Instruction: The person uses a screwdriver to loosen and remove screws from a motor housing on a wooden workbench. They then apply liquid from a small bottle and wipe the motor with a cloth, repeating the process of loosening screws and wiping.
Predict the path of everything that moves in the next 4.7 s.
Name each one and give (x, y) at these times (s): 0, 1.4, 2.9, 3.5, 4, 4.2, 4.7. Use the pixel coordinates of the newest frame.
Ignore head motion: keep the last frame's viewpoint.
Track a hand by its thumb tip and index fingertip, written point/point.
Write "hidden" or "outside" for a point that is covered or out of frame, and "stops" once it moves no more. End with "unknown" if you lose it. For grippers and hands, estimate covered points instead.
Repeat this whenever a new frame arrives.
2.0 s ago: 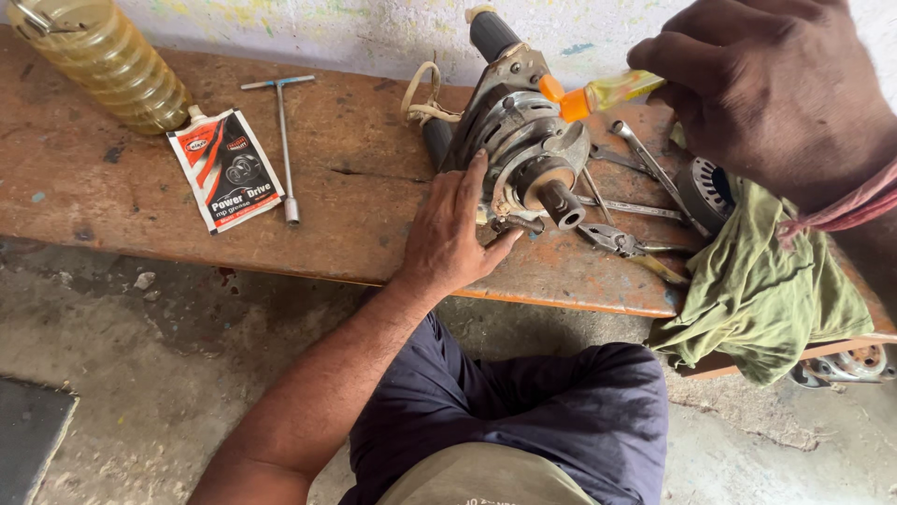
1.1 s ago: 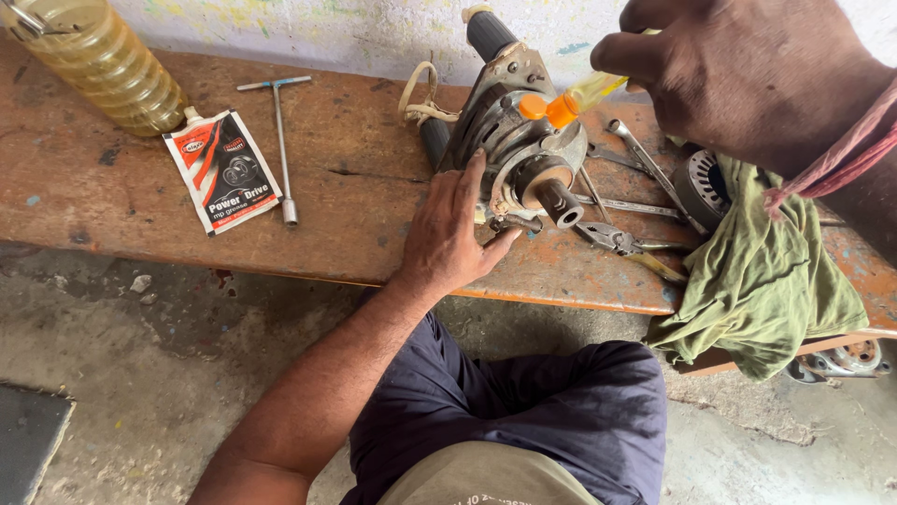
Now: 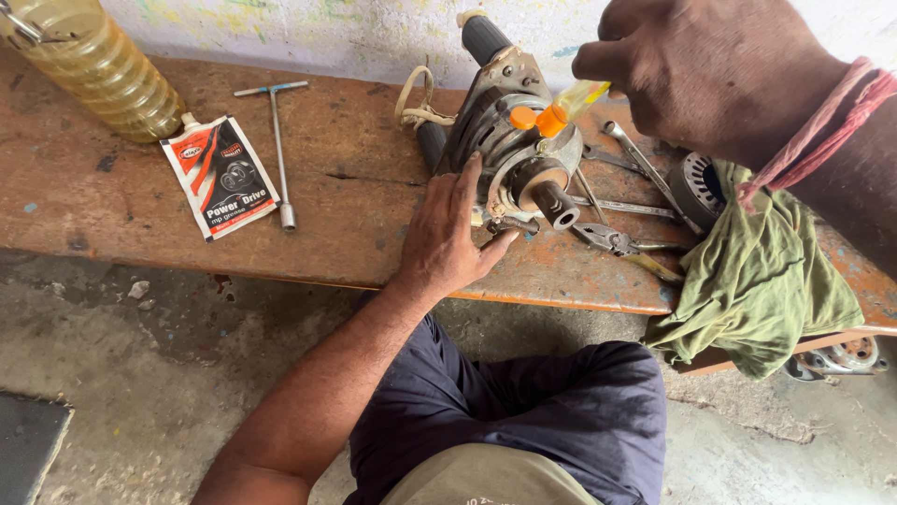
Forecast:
small oil bottle with orange cap: (582, 97) (885, 252) (875, 259) stops
green cloth: (754, 278) (754, 278) (716, 197) (636, 230) (706, 214) stops
left hand: (513, 237)/(474, 154) (502, 232)/(467, 159) (522, 93)/(514, 36) stops
right hand: (635, 104)/(606, 64) (828, 227)/(851, 226) (548, 158)/(565, 149) (584, 113)/(586, 105) (543, 159)/(557, 154) (569, 143)/(573, 143) (529, 154)/(550, 155)

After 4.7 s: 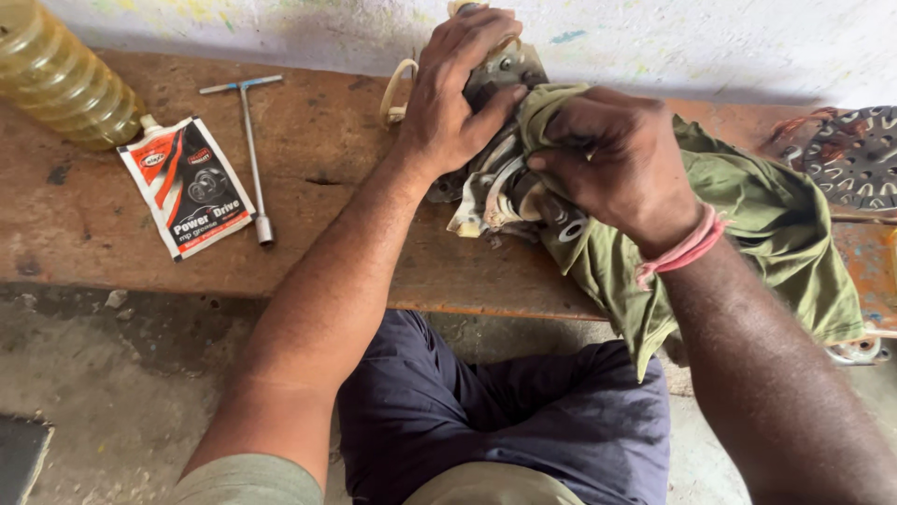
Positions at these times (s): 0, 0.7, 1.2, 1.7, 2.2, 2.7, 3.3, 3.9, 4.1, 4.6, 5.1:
green cloth: (736, 224) (727, 226) (725, 227) (723, 221) (727, 218) (729, 219) (728, 221) (728, 223) (732, 220) (682, 183) (711, 229)
left hand: (520, 88)/(515, 26) (520, 92)/(512, 27) (521, 89)/(511, 21) (519, 87)/(510, 22) (521, 86)/(510, 20) (516, 81)/(506, 16) (517, 86)/(506, 21) (515, 85)/(504, 20) (512, 83)/(502, 20) (496, 75)/(476, 5) (633, 450)/(658, 410)
right hand: (528, 152)/(551, 154) (543, 146)/(550, 132) (553, 119)/(558, 134) (539, 139)/(548, 134) (537, 142)/(537, 132) (553, 116)/(555, 132) (528, 137)/(540, 133) (535, 132)/(551, 136) (534, 128)/(534, 124) (806, 165)/(778, 163) (869, 274)/(815, 227)

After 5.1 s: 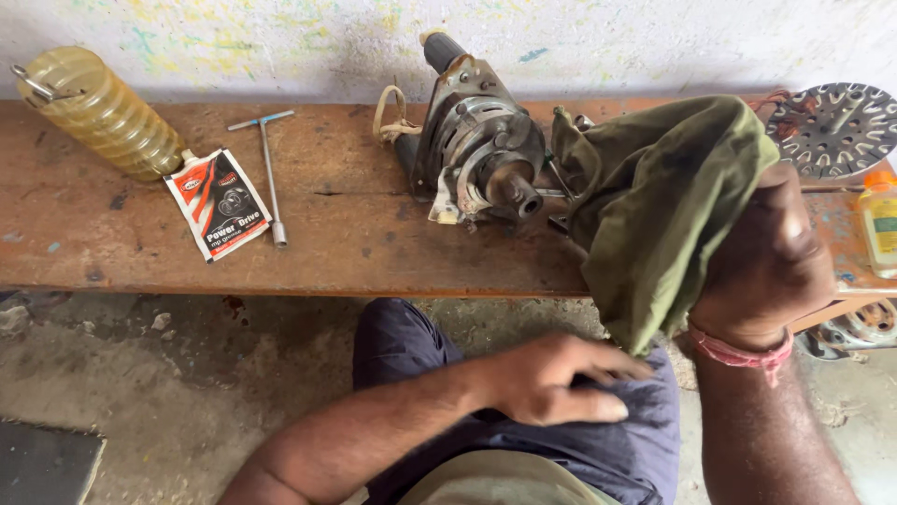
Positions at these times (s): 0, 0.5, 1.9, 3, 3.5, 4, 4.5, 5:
green cloth: (666, 203) (668, 231) (420, 202) (436, 218) (417, 231) (428, 221) (427, 232) (420, 237)
left hand: (621, 418)/(648, 384) (566, 253)/(582, 248) (478, 151)/(484, 124) (491, 162)/(493, 138) (457, 202)/(461, 178) (480, 168)/(483, 146) (481, 165)/(484, 142) (455, 182)/(459, 159)
right hand: (791, 221)/(744, 188) (660, 328)/(679, 304) (568, 155)/(570, 117) (519, 140)/(508, 118) stops

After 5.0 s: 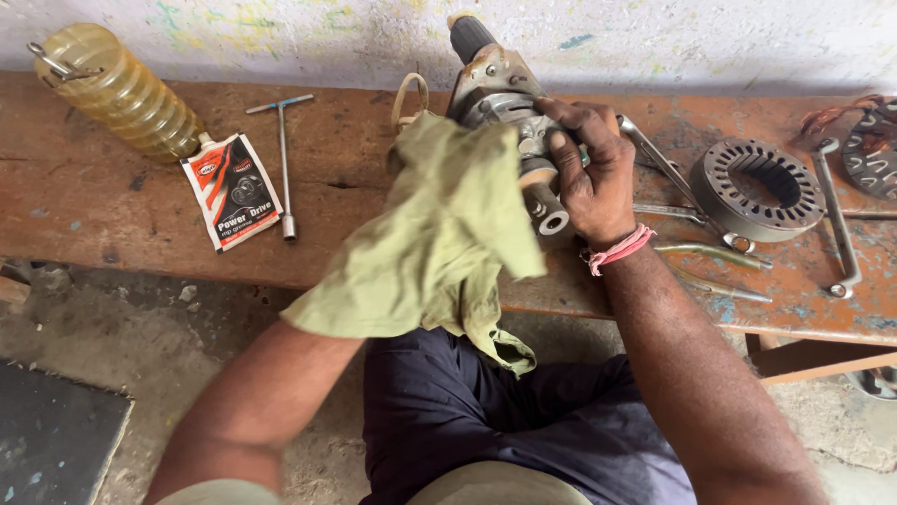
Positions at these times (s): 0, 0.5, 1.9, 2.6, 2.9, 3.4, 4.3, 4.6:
green cloth: (435, 238) (256, 195) (319, 159) stops
green-handled screwdriver: hidden hidden (681, 79) (671, 120) (662, 120) (661, 115) (660, 88) (657, 94)
left hand: (477, 181)/(484, 154) (116, 55)/(74, 48) (552, 85)/(529, 98) (553, 84)/(549, 50) stops
right hand: (554, 137)/(547, 113) (591, 163)/(611, 153) (598, 93)/(604, 76) (581, 133)/(598, 134) (569, 131)/(590, 133) (572, 135)/(591, 133) (573, 127)/(590, 124) (568, 125)/(589, 121)

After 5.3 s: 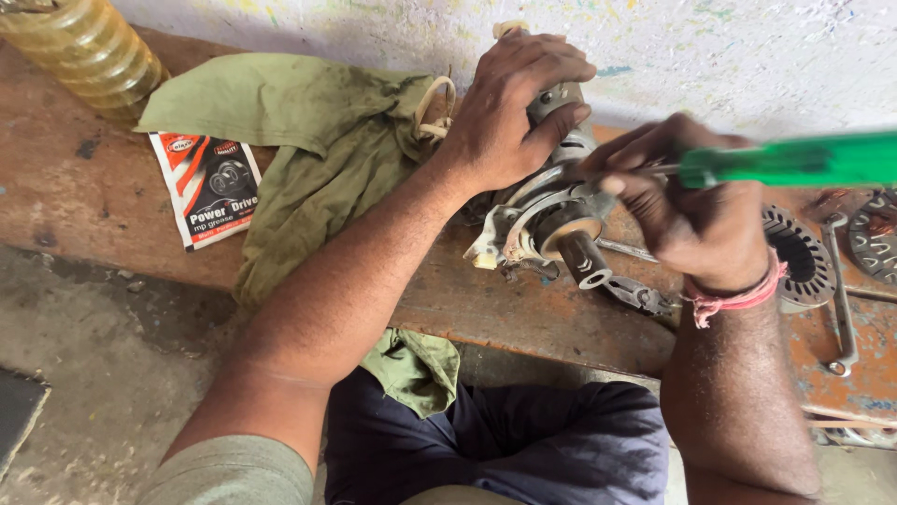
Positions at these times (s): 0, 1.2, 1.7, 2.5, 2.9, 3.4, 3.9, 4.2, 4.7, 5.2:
green-handled screwdriver: (715, 167) (716, 168) (714, 170) (803, 148) (749, 164) (736, 177) (737, 182) (732, 187) (719, 197) (713, 203)
left hand: (586, 114)/(586, 74) (584, 115)/(587, 74) (579, 115)/(584, 75) (581, 115)/(585, 76) (565, 108)/(582, 73) stops
right hand: (602, 176)/(619, 171) (603, 171)/(622, 171) (597, 181)/(615, 171) (691, 137)/(708, 135) (639, 167)/(647, 172) (624, 175)/(640, 173) (613, 169)/(628, 166) (610, 168)/(623, 168) (595, 182)/(608, 184) (594, 181)/(604, 183)

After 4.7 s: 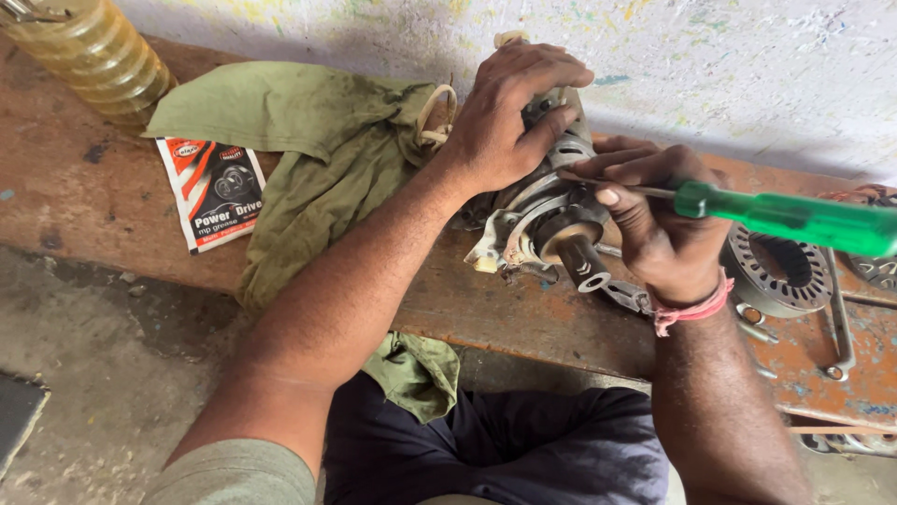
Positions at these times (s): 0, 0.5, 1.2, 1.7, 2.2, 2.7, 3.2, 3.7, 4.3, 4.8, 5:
green-handled screwdriver: (715, 202) (709, 208) (708, 213) (749, 171) (719, 186) (805, 151) (679, 269) (668, 265) (674, 254) (731, 241) (727, 225)
left hand: (568, 114)/(583, 81) (563, 112)/(580, 81) (565, 111)/(581, 81) (562, 111)/(581, 81) (565, 110)/(580, 81) (559, 111)/(577, 81) (554, 107)/(573, 80) (547, 105)/(567, 75) (542, 107)/(561, 77) (538, 84)/(551, 47) (598, 175)/(609, 133)
right hand: (593, 187)/(607, 190) (593, 186)/(602, 188) (584, 188)/(594, 189) (653, 163)/(669, 165) (608, 181)/(624, 177) (698, 144)/(708, 137) (609, 205)/(623, 211) (597, 194)/(609, 204) (592, 195)/(602, 205) (674, 187)/(672, 189) (688, 191)/(679, 182)

